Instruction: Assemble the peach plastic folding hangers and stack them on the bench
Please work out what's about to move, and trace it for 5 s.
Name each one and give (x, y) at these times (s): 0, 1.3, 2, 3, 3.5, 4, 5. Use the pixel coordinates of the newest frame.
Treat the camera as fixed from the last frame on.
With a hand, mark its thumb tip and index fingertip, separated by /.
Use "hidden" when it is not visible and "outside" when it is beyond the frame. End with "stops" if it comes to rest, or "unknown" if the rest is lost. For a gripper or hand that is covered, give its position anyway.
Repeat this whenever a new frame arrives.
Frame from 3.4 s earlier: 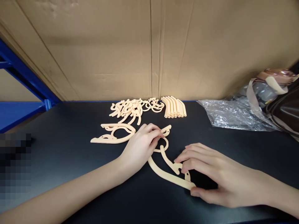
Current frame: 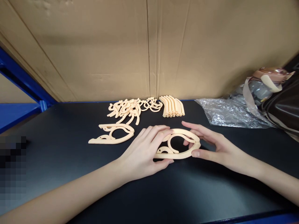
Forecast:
peach folding hanger: (177, 144) (142, 125) (113, 130) stops
left hand: (170, 158)/(174, 134) (140, 138)/(144, 114) (106, 138)/(113, 120) (108, 140)/(115, 121) (108, 140)/(115, 121) (99, 138)/(109, 117) (99, 138)/(109, 118)
right hand: (192, 152)/(182, 124) (198, 127)/(188, 121) (189, 133)/(182, 126) (189, 135)/(181, 130) (188, 136)/(181, 131) stops

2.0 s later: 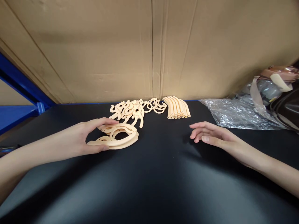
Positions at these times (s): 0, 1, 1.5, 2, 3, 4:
left hand: (109, 143)/(116, 123) (111, 144)/(118, 123) (111, 145)/(118, 124) (102, 143)/(111, 119) (101, 142)/(111, 120) (107, 131)/(110, 114)
right hand: (200, 137)/(191, 128) (200, 139)/(190, 133) (200, 140)/(190, 135) (200, 142)/(190, 136) (199, 142)/(190, 137) (201, 145)/(191, 138)

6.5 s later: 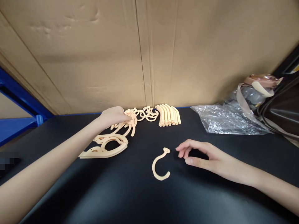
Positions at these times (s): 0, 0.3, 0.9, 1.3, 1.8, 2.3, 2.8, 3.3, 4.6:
pair of peach hanger clips: (131, 116) (133, 119) (153, 141) (152, 141) (155, 146) (152, 148) stops
left hand: (131, 120)/(122, 121) (136, 117)/(127, 119) (162, 133)/(157, 134) (148, 147)/(146, 146) (146, 153)/(149, 152) (142, 155)/(151, 151) stops
right hand: (186, 161)/(177, 153) (187, 162)/(178, 154) (185, 168)/(174, 154) (182, 183)/(168, 163) (170, 147)/(167, 142) (166, 149)/(165, 147) (171, 137)/(169, 136) (179, 113)/(174, 113) (172, 110)/(175, 106)

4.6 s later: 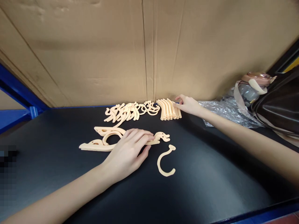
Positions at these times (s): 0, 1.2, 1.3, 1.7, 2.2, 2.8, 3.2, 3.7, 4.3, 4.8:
pair of peach hanger clips: (157, 138) (157, 138) (157, 138) (157, 138) (157, 138) (157, 138) (157, 138) (157, 138) (160, 140) (169, 151)
curved peach hanger arm: hidden hidden hidden hidden hidden (178, 109) (180, 110) (181, 110) (186, 108) (165, 128)
curved peach hanger arm: hidden hidden hidden hidden hidden (180, 107) (183, 108) (183, 109) (187, 106) (164, 125)
left hand: (148, 146)/(155, 141) (148, 145)/(155, 141) (148, 145)/(155, 141) (148, 146)/(155, 141) (148, 145)/(156, 141) (148, 146)/(155, 141) (148, 146)/(156, 141) (148, 145)/(155, 142) (150, 151)/(161, 146) (158, 164)/(169, 156)
right hand: (174, 104)/(176, 101) (175, 105)/(176, 101) (175, 105)/(176, 101) (174, 103)/(176, 101) (176, 105)/(177, 102) (177, 105)/(177, 101) (181, 104)/(181, 99) (181, 106)/(181, 100) (183, 106)/(185, 97) (172, 129)/(161, 118)

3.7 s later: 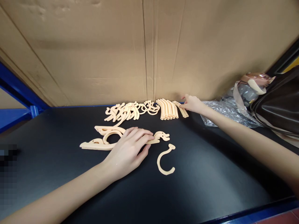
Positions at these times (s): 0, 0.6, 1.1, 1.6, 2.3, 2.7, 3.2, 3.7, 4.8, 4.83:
peach hanger hook: (163, 159) (163, 159) (163, 159) (163, 159) (166, 173) (177, 151) (181, 120) (182, 121) (177, 130) (177, 130)
pair of peach hanger clips: (157, 137) (160, 139) (169, 150) (166, 154) (166, 154) (168, 161) (173, 171) stops
curved peach hanger arm: (181, 110) (186, 107) (164, 128) (166, 137) (165, 137) (165, 137) (166, 137) (166, 147) (132, 163) (133, 162)
curved peach hanger arm: (183, 108) (187, 106) (164, 125) (165, 133) stops
left hand: (148, 144)/(155, 141) (150, 149)/(161, 145) (158, 162)/(168, 155) (150, 148)/(158, 145) (156, 159)/(159, 155) (160, 167)/(159, 166) (151, 148)/(155, 141) (150, 147)/(145, 151) (151, 133)/(153, 147) (153, 136)/(154, 149)
right hand: (181, 106)/(181, 100) (183, 105)/(184, 97) (172, 129)/(161, 117) (166, 136)/(161, 129) (179, 175)/(181, 169) (185, 151)/(187, 151) (179, 131)/(180, 133) (179, 132)/(179, 132) (176, 135)/(179, 136) (176, 136)/(178, 137)

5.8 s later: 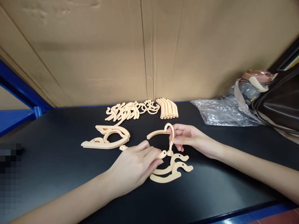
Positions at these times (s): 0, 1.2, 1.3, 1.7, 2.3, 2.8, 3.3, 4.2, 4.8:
peach hanger hook: (171, 135) (171, 136) (171, 136) (171, 135) (169, 136) (172, 134) (171, 134) (173, 128) (171, 131)
curved peach hanger arm: (144, 152) (148, 153) (148, 153) (149, 154) (149, 156) (150, 153) (150, 152) (149, 155) (149, 155)
left hand: (161, 159)/(158, 160) (162, 161)/(165, 157) (162, 161)/(165, 157) (165, 165)/(167, 159) (160, 164)/(169, 157) (160, 161)/(168, 152) (160, 159)/(169, 151) (158, 156)/(165, 146) (161, 158)/(166, 148)
right hand: (173, 141)/(166, 134) (172, 144)/(165, 134) (172, 144)/(165, 134) (173, 144)/(165, 133) (172, 144)/(164, 133) (173, 140)/(164, 131) (172, 141)/(168, 136) (173, 134)/(168, 123) (172, 138)/(164, 128)

